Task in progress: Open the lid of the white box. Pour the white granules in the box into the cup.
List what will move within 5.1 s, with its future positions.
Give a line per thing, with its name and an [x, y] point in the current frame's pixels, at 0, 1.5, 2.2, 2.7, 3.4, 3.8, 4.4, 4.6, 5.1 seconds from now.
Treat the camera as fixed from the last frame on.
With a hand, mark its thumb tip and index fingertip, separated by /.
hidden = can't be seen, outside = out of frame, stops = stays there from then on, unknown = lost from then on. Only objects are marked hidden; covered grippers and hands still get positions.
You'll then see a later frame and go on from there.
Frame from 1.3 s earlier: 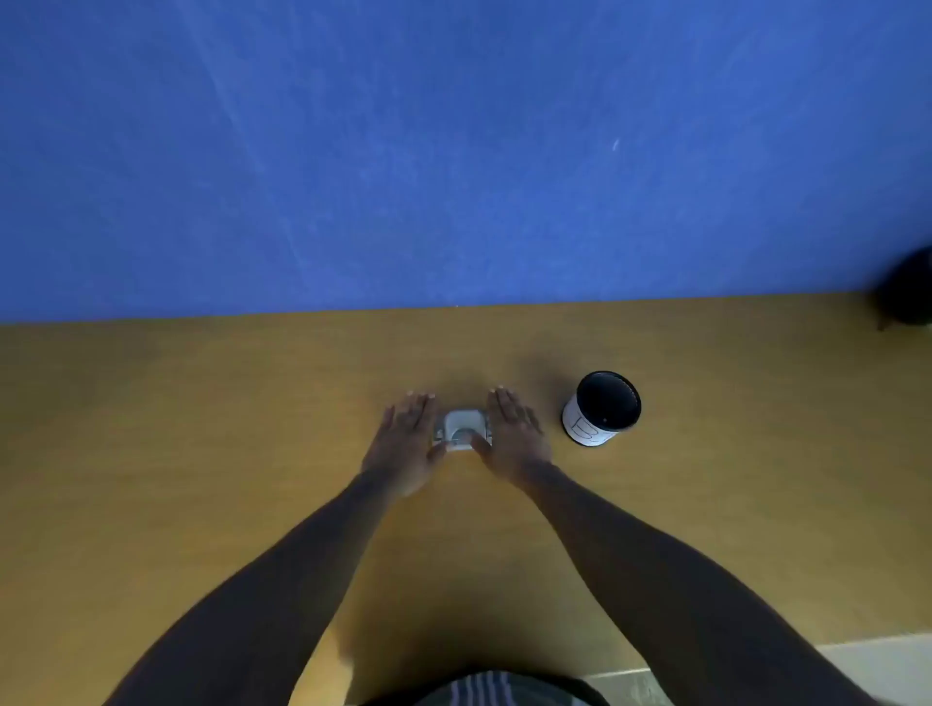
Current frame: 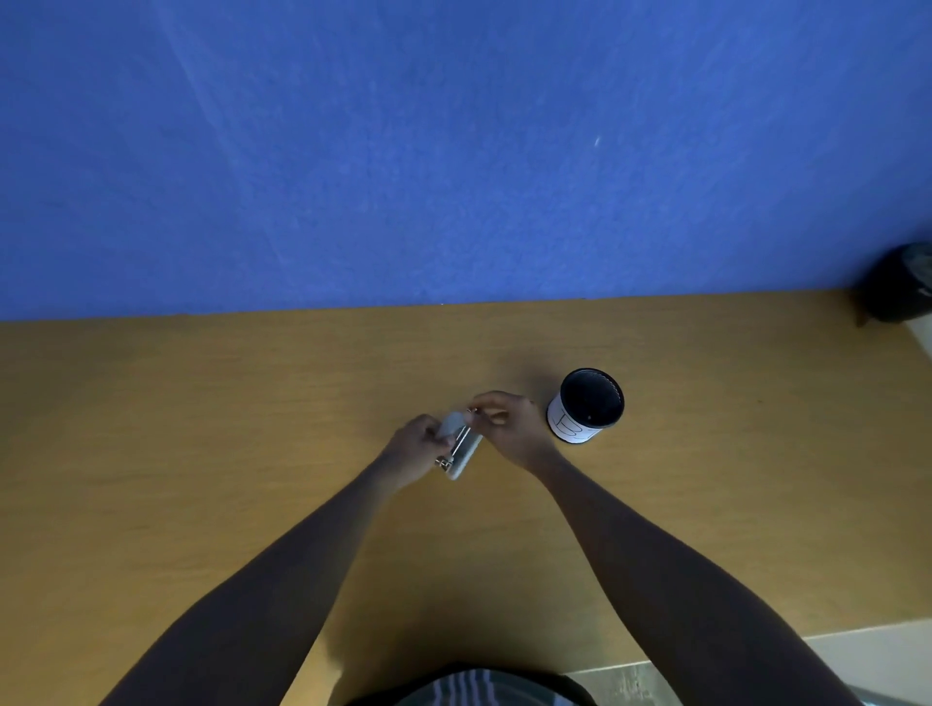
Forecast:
grey-white hole punch (box): [459, 444] [448, 453] [447, 452] [443, 445] [422, 424] [421, 416] [420, 428] stops
translucent plastic lid: hidden [449, 479] [445, 478] [441, 470] [439, 486] [496, 502] [507, 455] [507, 456] [515, 458]
left hand: [450, 439]/[444, 440] [431, 434]/[463, 434] [429, 433]/[459, 434] [426, 427]/[457, 426] [403, 422]/[433, 420] [401, 411]/[439, 407] [401, 413]/[443, 413] stops
right hand: [467, 416]/[468, 408] [418, 405]/[425, 404] [423, 404]/[425, 404] [420, 396]/[421, 394] [449, 419]/[456, 415] [509, 480]/[515, 472] [503, 490]/[508, 484] [508, 487]/[515, 473] [561, 434]/[627, 405]

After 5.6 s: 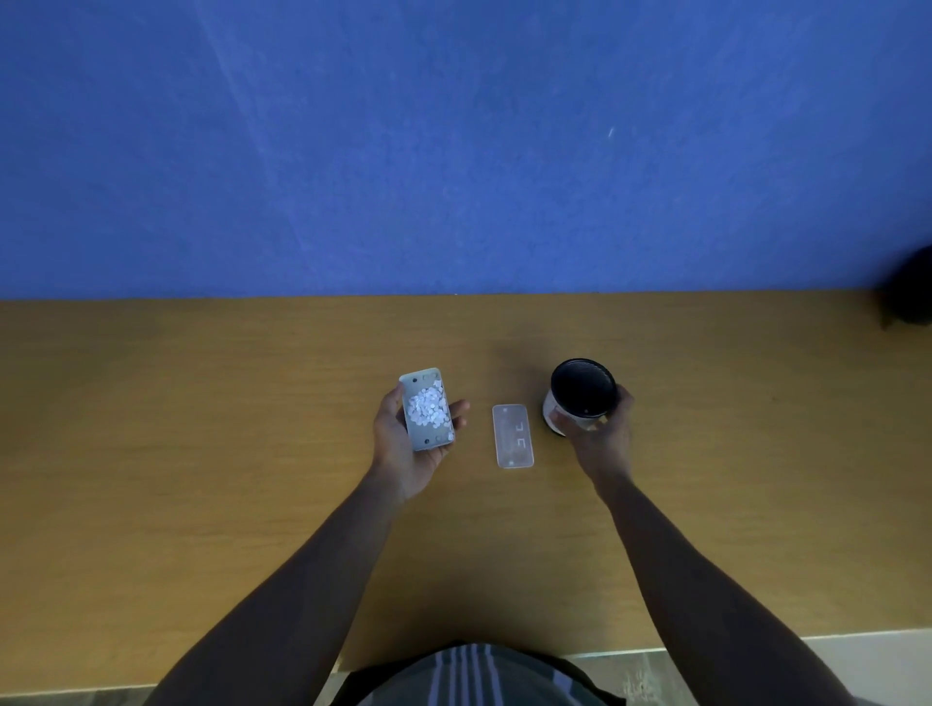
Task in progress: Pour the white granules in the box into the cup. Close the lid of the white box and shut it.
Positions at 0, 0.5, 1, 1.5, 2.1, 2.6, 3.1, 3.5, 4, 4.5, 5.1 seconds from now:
grey-white hole punch (box): [427, 409] [405, 385] [409, 375] [432, 367] [464, 382] [483, 390] [445, 361] [431, 372] [426, 381] [424, 386] [429, 400]
black cup with white label: [581, 396] [481, 417] [446, 418] [453, 416] [460, 426] [470, 428] [478, 414] [547, 404] [583, 402] stops
left hand: [408, 385]/[445, 391] [382, 363]/[419, 359] [392, 349]/[410, 346] [436, 357]/[445, 346] [479, 395]/[471, 355] [495, 410]/[487, 370] [450, 334]/[453, 327] [409, 346]/[437, 347] [406, 355]/[434, 357] [403, 361]/[436, 364] [407, 374]/[442, 377]
right hand: [552, 413]/[602, 381] [461, 451]/[502, 396] [428, 452]/[464, 394] [426, 448]/[466, 387] [429, 445]/[473, 392] [440, 439]/[472, 391] [457, 444]/[498, 392] [516, 428]/[566, 389] [553, 421]/[604, 392] [543, 453]/[597, 432] [502, 459]/[534, 435]

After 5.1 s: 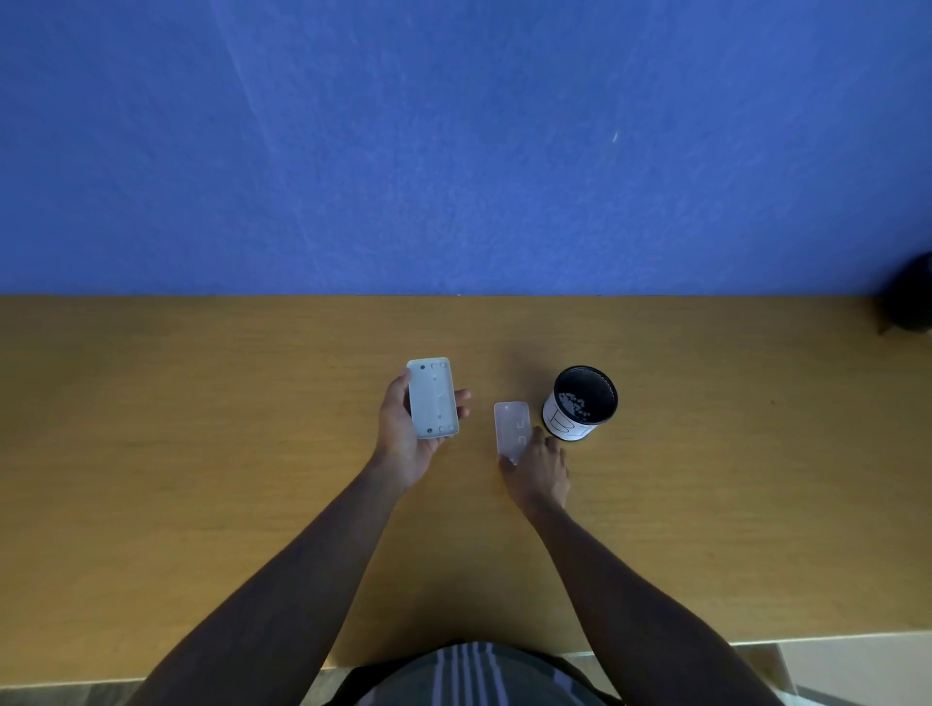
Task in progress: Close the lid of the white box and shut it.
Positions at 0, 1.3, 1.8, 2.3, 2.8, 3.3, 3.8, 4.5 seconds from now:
grey-white hole punch (box): [433, 397] [434, 396] [439, 392] [444, 390] [446, 391] [450, 398] [463, 415] [461, 427]
translucent plastic lid: [513, 431] [454, 386] [438, 391] [444, 387] [445, 390] [448, 399] [459, 422] [456, 435]
left hand: [412, 372]/[446, 376] [422, 370]/[459, 377] [422, 365]/[469, 382] [432, 362]/[483, 392] [431, 368]/[479, 397] [433, 376]/[475, 396] [461, 370]/[486, 397] [474, 382]/[483, 421]
right hand: [504, 458]/[535, 434] [458, 416]/[452, 389] [448, 428]/[443, 398] [447, 430]/[444, 400] [455, 441]/[440, 409] [456, 440]/[448, 425] [485, 372]/[479, 385] [481, 382]/[480, 389]

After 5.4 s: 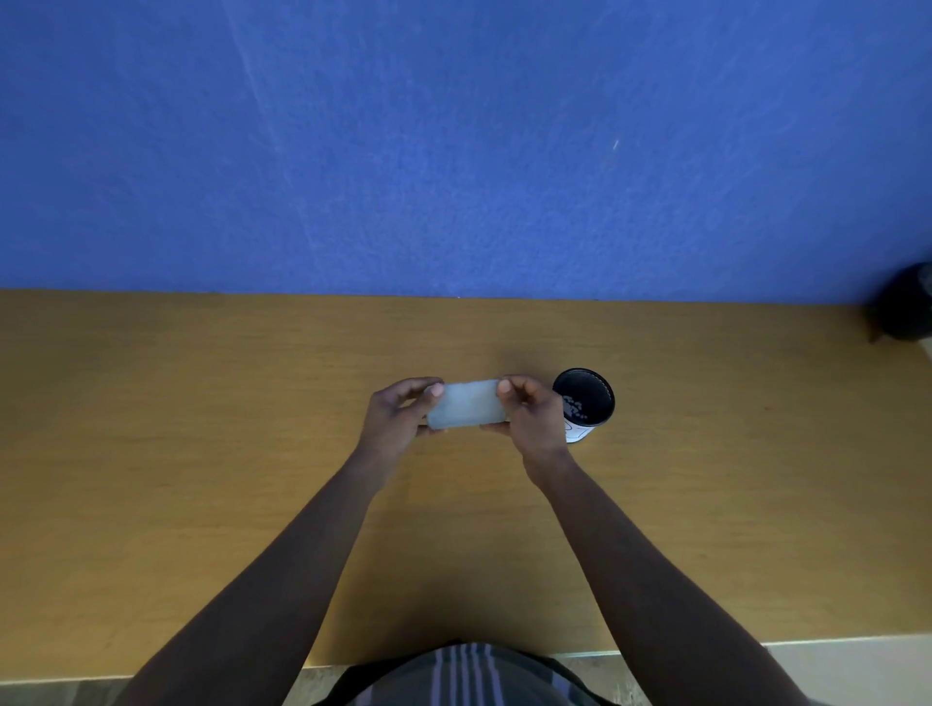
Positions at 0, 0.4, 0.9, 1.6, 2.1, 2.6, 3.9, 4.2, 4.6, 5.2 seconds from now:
translucent plastic lid: [467, 403] [460, 405] [457, 409] [459, 408] [468, 398] [467, 402] [453, 413] [457, 414] [457, 413] [459, 420]
left hand: [439, 385]/[443, 386] [430, 383]/[432, 388] [460, 395]/[454, 391] [446, 393]/[450, 386] [432, 392]/[430, 397] [429, 409]/[430, 400] [462, 427]/[421, 399] [450, 431]/[424, 412] [431, 420]/[425, 410] [429, 404]/[433, 399]
right hand: [500, 380]/[492, 387] [495, 388]/[489, 392] [458, 393]/[484, 394] [480, 389]/[486, 395] [500, 386]/[497, 397] [495, 392]/[494, 400] [452, 430]/[481, 391] [460, 430]/[486, 389] [472, 424]/[472, 399] [490, 397]/[482, 410]

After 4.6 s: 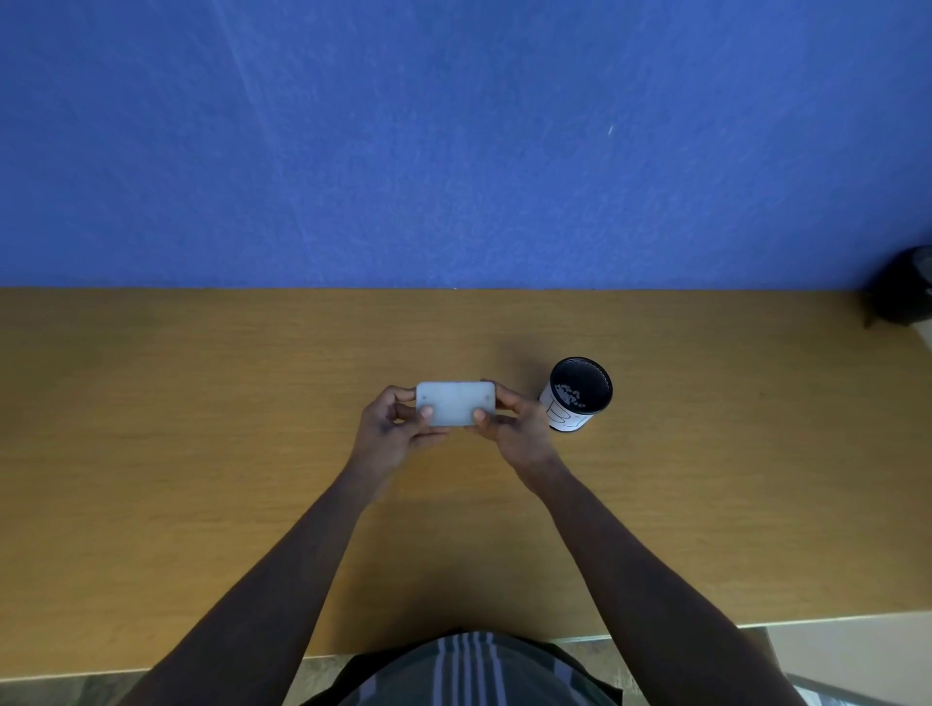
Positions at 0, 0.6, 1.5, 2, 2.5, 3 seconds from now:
translucent plastic lid: [456, 403] [458, 410] [452, 420] [448, 427] hidden hidden
right hand: [471, 414]/[470, 388] [488, 387]/[481, 400] [470, 410]/[470, 409] [470, 419]/[479, 406] [472, 432]/[470, 398] [477, 424]/[473, 391]

